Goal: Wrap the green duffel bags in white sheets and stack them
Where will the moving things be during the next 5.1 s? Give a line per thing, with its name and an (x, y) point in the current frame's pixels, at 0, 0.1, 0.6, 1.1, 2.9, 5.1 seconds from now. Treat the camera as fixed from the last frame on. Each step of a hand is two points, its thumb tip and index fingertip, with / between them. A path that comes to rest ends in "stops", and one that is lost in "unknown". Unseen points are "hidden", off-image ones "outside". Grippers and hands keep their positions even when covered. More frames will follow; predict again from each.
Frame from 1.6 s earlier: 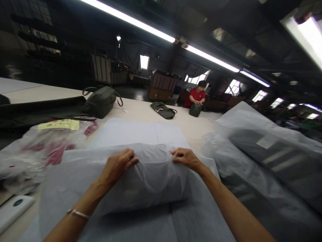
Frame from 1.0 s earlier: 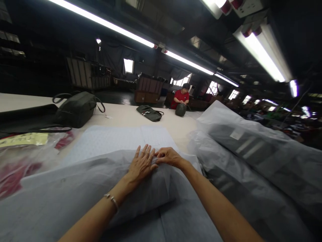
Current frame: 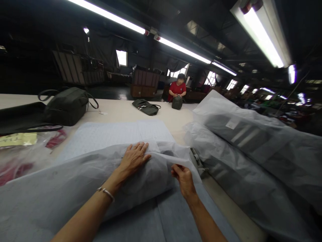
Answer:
white sheet wrapped around a green duffel bag: (113, 183) (116, 181) (122, 176) (129, 173) (142, 166) (126, 179)
right hand: (174, 165)/(174, 166) (185, 161)/(186, 160) (194, 154)/(195, 153) unknown

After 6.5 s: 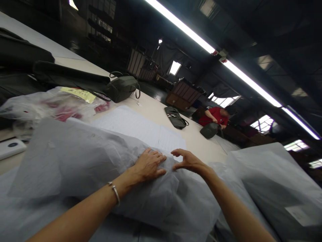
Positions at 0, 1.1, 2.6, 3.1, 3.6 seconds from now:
white sheet wrapped around a green duffel bag: (121, 175) (132, 184) hidden (135, 181) (128, 180)
left hand: (165, 171)/(167, 160) (134, 158)/(134, 148) unknown
right hand: (173, 170)/(171, 154) (159, 174)/(163, 158) unknown

